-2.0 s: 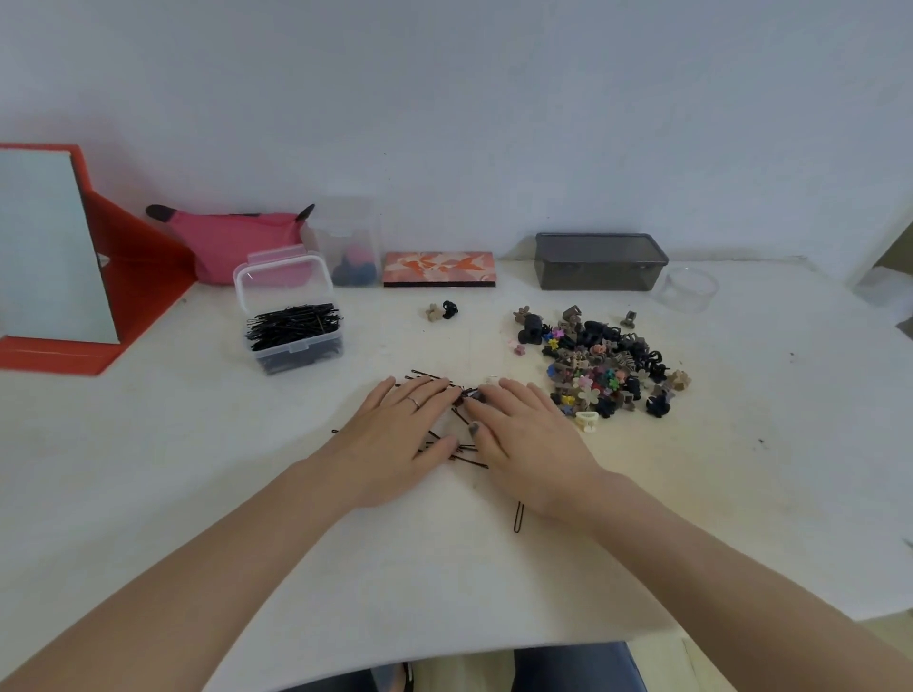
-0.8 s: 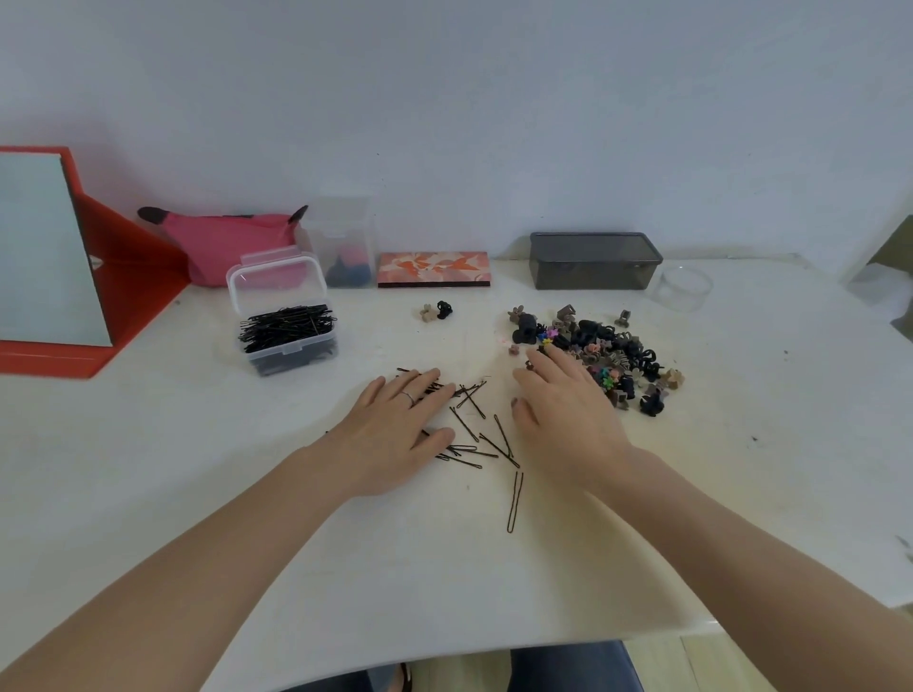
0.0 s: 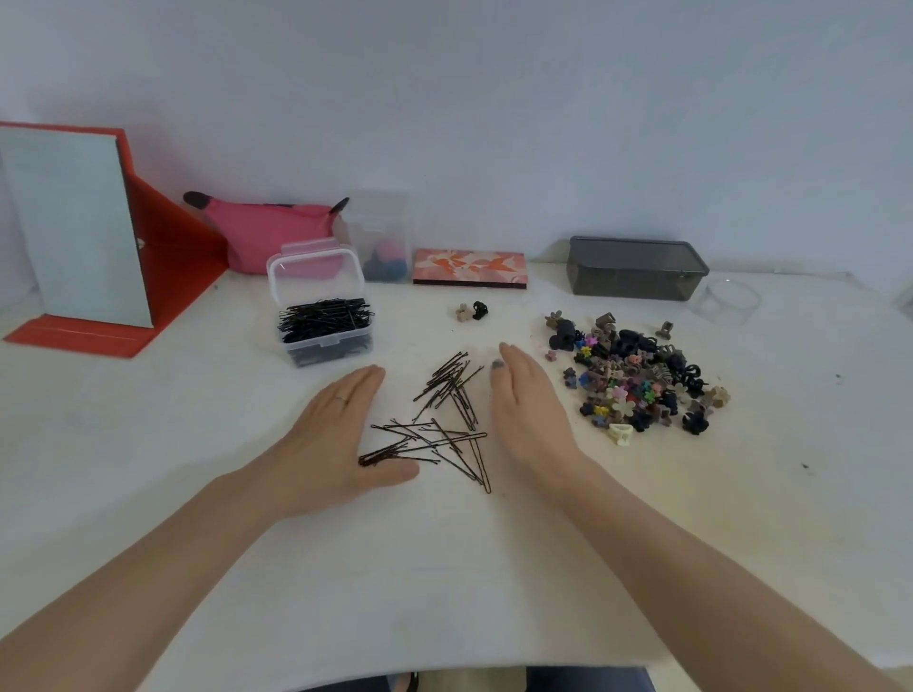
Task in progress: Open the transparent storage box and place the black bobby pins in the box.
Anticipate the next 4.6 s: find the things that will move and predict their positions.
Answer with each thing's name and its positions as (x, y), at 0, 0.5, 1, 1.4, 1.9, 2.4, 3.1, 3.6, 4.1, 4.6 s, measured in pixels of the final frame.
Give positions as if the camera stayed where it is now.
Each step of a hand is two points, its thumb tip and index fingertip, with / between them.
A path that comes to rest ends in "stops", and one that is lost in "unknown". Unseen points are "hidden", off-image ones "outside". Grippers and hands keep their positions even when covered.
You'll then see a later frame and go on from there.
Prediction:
bunch of black bobby pins: (439, 421) (425, 412) (418, 402) (410, 412) (415, 419) (417, 419) (319, 300) (316, 311) stops
left hand: (416, 465)/(381, 366) (451, 445)/(403, 339) (436, 410)/(416, 353) (396, 425)/(406, 389) (396, 415)/(390, 404) (398, 413)/(391, 406) (308, 293)/(301, 292) (306, 317)/(315, 305) (289, 313)/(299, 310) (281, 300)/(289, 299)
right hand: (499, 365)/(497, 346) (440, 338)/(422, 333) (440, 409)/(424, 390) (440, 412)/(426, 395) (449, 404)/(424, 394) (442, 416)/(442, 408) (393, 287)/(384, 285) (328, 285)/(316, 282) (382, 289)/(361, 287) (374, 297)/(354, 304)

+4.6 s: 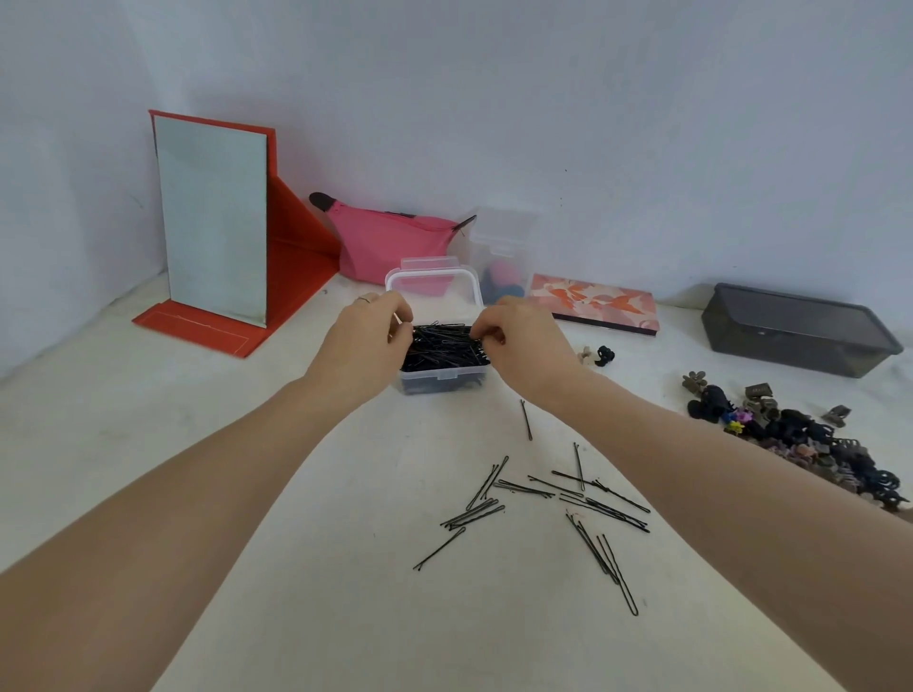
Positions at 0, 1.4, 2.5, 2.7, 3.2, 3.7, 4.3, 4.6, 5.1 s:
small bunch of black bobby pins: (598, 518) (560, 516) (473, 304) (439, 315) hidden hidden hidden hidden hidden
left hand: (401, 322)/(408, 321) (470, 494)/(462, 480) (441, 347)/(437, 349) (432, 351)/(422, 355) (432, 438)/(404, 433) (404, 424)/(405, 425) (452, 550)/(470, 503) (426, 493)/(429, 491) (438, 495)/(440, 484)
right hand: (498, 331)/(473, 334) (597, 515)/(584, 491) (472, 300)/(457, 288) (452, 314)/(436, 310) (539, 431)/(551, 398) (518, 479)/(510, 422) (584, 539)/(581, 446) (595, 527)/(572, 501) (613, 534)/(598, 490)

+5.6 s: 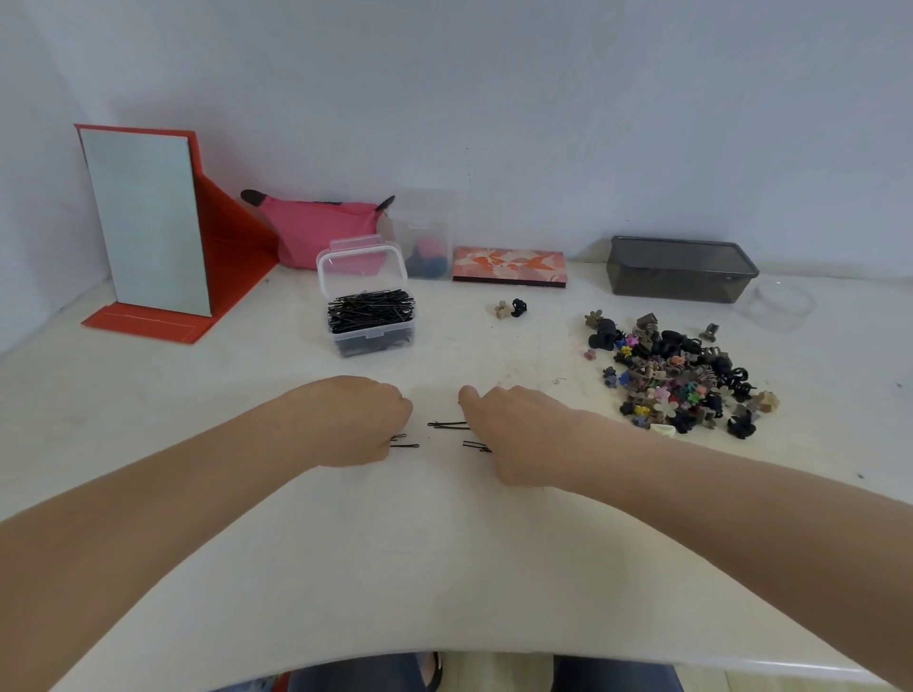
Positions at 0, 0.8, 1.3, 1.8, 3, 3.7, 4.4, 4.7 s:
few black bobby pins: (479, 445) (491, 444) (464, 349) (370, 287) hidden hidden hidden hidden
black U-shaped hairpin: (557, 465) (557, 465) (557, 465) (557, 465) (520, 429) (464, 421) (470, 415) (481, 425)
left hand: (387, 426)/(380, 422) (395, 435)/(402, 424) (376, 424)/(379, 415) (345, 328)/(349, 321) (380, 443)/(374, 445) (438, 421)/(428, 413) (412, 422)/(410, 412) (402, 423)/(404, 414)
right hand: (508, 430)/(481, 410) (525, 436)/(501, 413) (480, 359)/(469, 329) (382, 280)/(363, 261) (532, 420)/(516, 387) (477, 415)/(476, 379) (487, 416)/(474, 387) (481, 364)/(470, 355)

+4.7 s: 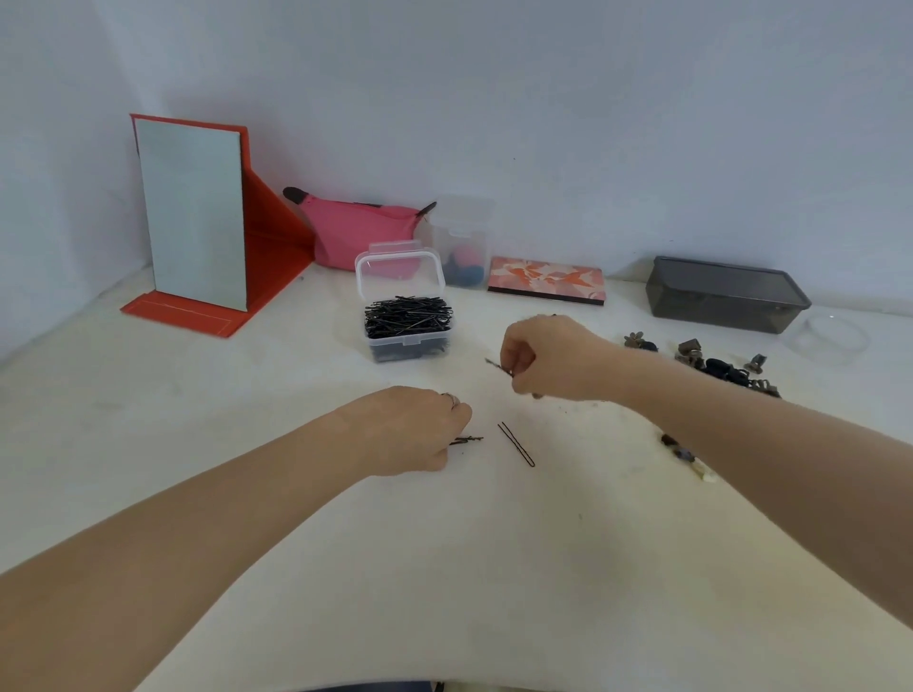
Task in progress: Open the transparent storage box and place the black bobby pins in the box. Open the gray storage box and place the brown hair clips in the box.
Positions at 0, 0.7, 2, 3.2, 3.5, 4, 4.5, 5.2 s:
black U-shaped hairpin: (516, 444) (516, 444) (449, 303) hidden hidden hidden hidden hidden
left hand: (435, 436)/(436, 426) (394, 300)/(398, 300) (390, 322)/(378, 321) (602, 353)/(592, 333) (625, 362)/(600, 300) (638, 354)/(613, 302) (713, 299)/(685, 251) (700, 292)/(680, 244)
right hand: (521, 382)/(510, 371) (480, 305)/(467, 294) (468, 300)/(448, 300) (721, 348)/(703, 340) (732, 349)/(728, 327) (735, 335)/(724, 328) (817, 265)/(806, 273) (808, 281)/(803, 284)

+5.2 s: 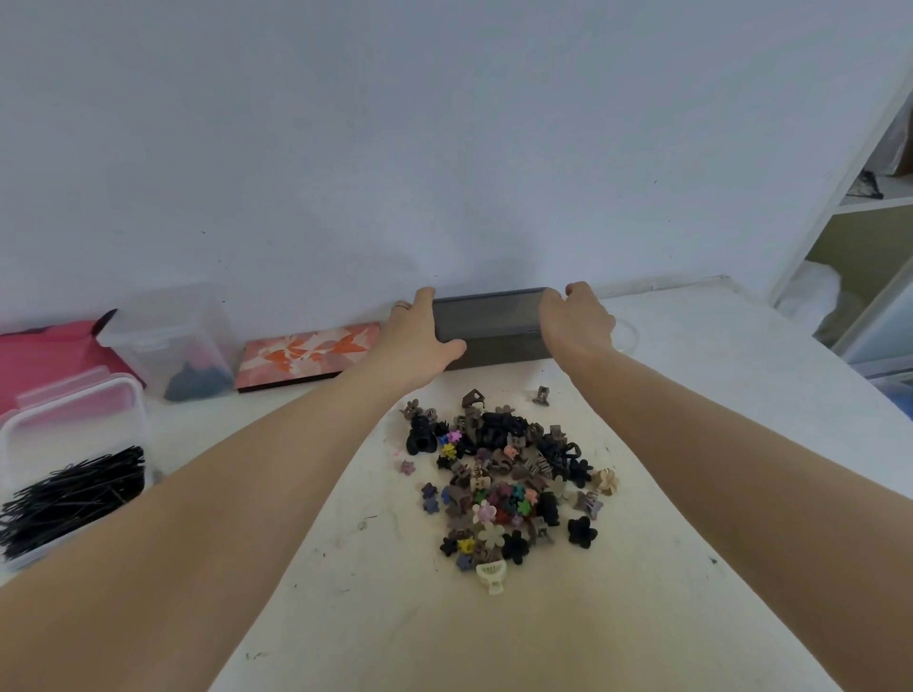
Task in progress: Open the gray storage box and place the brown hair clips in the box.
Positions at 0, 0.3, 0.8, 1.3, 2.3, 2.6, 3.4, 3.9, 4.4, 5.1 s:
gray storage box: (489, 328) (481, 330) (389, 383) (263, 493) (213, 581) (208, 586) (178, 616) (166, 647) (182, 629) (207, 634)
left hand: (465, 337)/(435, 285) (451, 344)/(444, 290) (336, 390)/(338, 351) (165, 537)/(185, 477) (310, 596)/(237, 515) (296, 581)/(269, 535) (272, 578)/(249, 543) (257, 600)/(255, 512) (193, 676)/(208, 576) (95, 638)/(203, 526)
right hand: (561, 296)/(566, 295) (542, 299)/(543, 298) (456, 332)/(475, 362) (343, 447)/(361, 426) (340, 541)/(320, 610) (335, 541)/(319, 599) (327, 549)/(318, 605) (313, 559)/(323, 617) (243, 668)/(310, 465) (275, 681)/(333, 481)

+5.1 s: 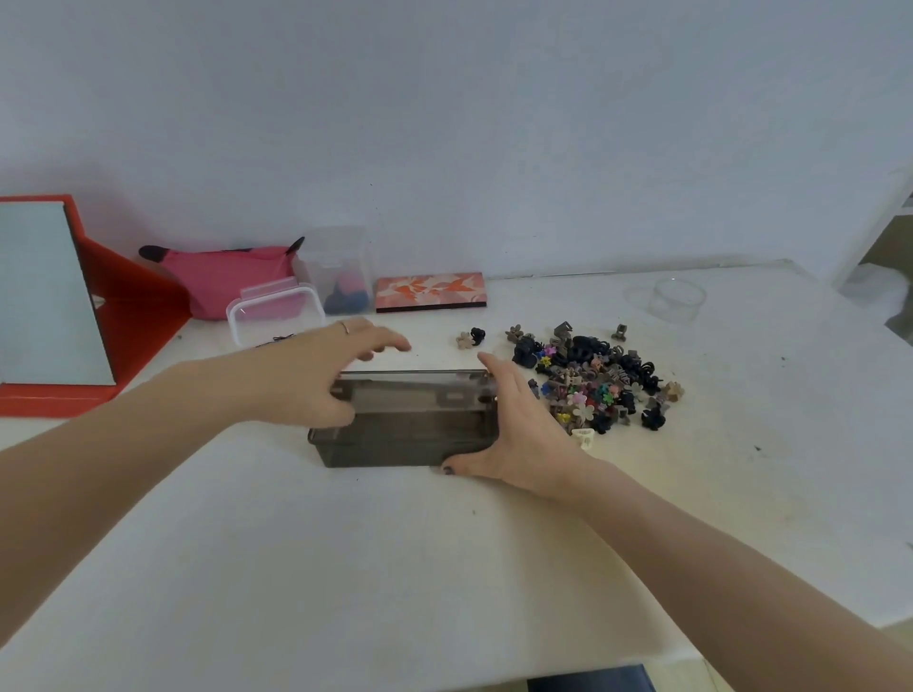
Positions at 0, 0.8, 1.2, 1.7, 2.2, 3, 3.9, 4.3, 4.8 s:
gray storage box: (405, 424) (401, 395) (391, 381) stops
black hair clips: (526, 351) (526, 351) (526, 351) (521, 345) (401, 409) (401, 409) hidden hidden hidden
black hair clip: (478, 335) (478, 335) (478, 335) (478, 335) (478, 335) (505, 298) hidden hidden hidden
beige hair clip: (464, 340) hidden hidden hidden hidden (499, 280) hidden hidden hidden
brown hair clip: (515, 334) (515, 334) (515, 334) (515, 334) (515, 334) (515, 334) (515, 334) (526, 336) (533, 323)
left hand: (347, 409)/(409, 354) (378, 375)/(338, 348) (425, 369)/(407, 341) (419, 365)/(411, 346) (422, 360)/(427, 337) (485, 272)/(494, 293) (502, 304)/(498, 310) (521, 318)/(507, 328) (548, 303)/(546, 323)
right hand: (443, 464)/(477, 352) (448, 430)/(465, 342) (527, 355)/(497, 315) (528, 335)/(510, 329) (506, 328)/(492, 314) (503, 284)/(492, 290) (534, 308)/(531, 304) (574, 288)/(577, 291) (562, 316)/(555, 321)

